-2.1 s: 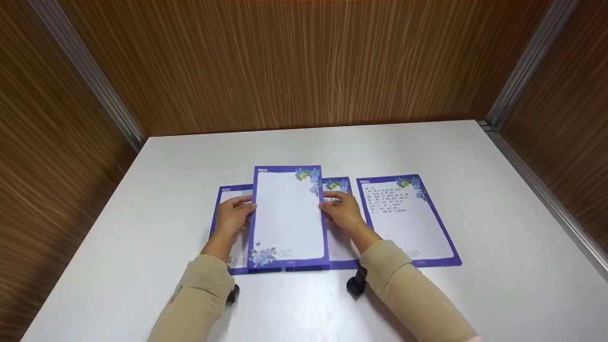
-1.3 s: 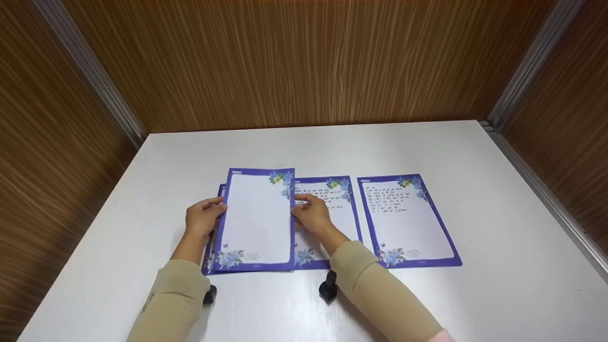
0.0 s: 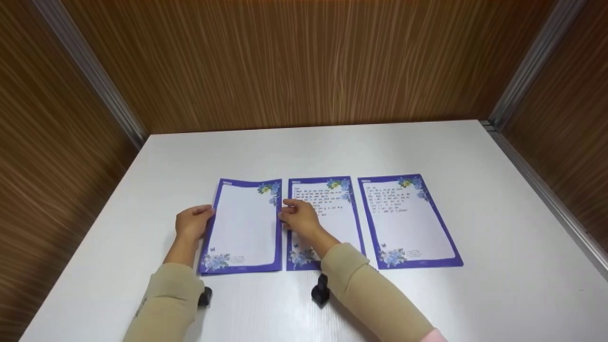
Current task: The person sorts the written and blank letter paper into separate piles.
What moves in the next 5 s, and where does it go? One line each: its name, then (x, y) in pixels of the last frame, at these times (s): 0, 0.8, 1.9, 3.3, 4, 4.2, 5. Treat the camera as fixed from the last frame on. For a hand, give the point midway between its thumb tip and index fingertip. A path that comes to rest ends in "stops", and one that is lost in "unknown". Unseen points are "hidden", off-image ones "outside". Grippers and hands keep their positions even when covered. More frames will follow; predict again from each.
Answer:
left hand: (218, 206) (216, 207) (267, 200) (292, 202) (294, 202) (294, 205) (301, 206)
right hand: (287, 206) (290, 202) (326, 192) (367, 191) (362, 194) (360, 196) (368, 196)

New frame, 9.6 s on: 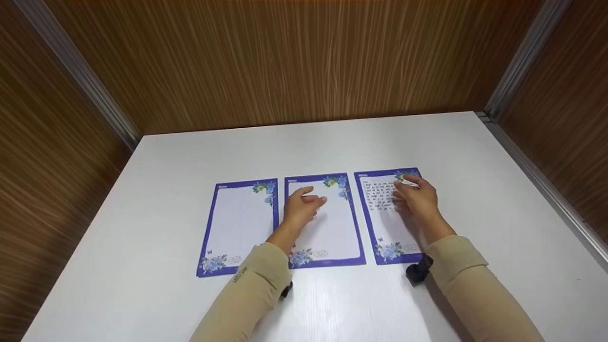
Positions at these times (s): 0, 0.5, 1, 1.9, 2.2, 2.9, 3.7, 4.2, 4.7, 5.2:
blank letter sheet with purple floral border: (322, 219) (322, 219) (322, 219) (323, 219) (324, 218) (313, 219) (276, 219) (256, 222) (247, 223) (242, 224)
left hand: (324, 190) (299, 189) (287, 191) (287, 192) (291, 194) (282, 200) (247, 200) (229, 201) (220, 202) (217, 202)
right hand: (405, 177) (378, 181) (363, 185) (362, 186) (360, 189) (348, 194) (315, 198) (297, 200) (287, 201) (282, 204)

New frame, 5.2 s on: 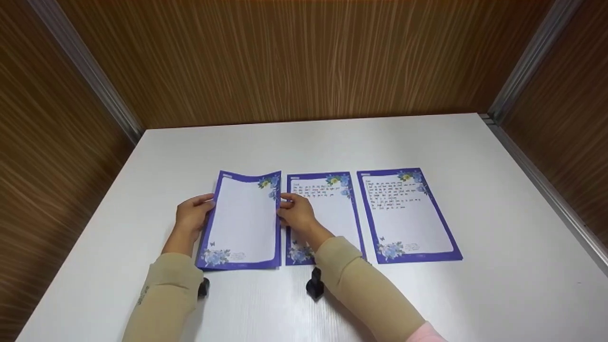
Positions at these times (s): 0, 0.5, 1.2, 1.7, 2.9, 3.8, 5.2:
left hand: (219, 197) (216, 200) (215, 198) (236, 195) (295, 193) (301, 209) (302, 211)
right hand: (284, 201) (284, 200) (290, 196) (304, 192) (348, 186) (351, 205) (350, 209)

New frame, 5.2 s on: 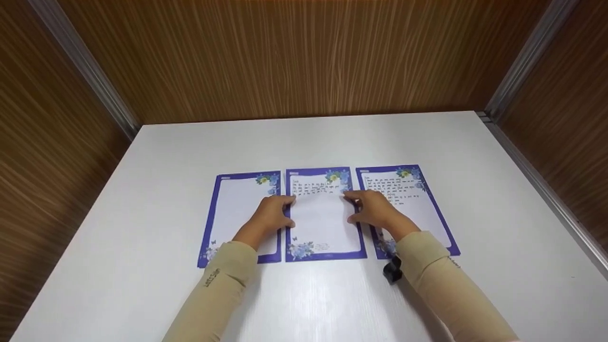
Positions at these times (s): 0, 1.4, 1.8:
floral letter sheet with short handwritten text: (323, 212) (325, 209) (334, 206)
left hand: (301, 208) (295, 191) (304, 189)
right hand: (350, 205) (362, 186) (370, 184)

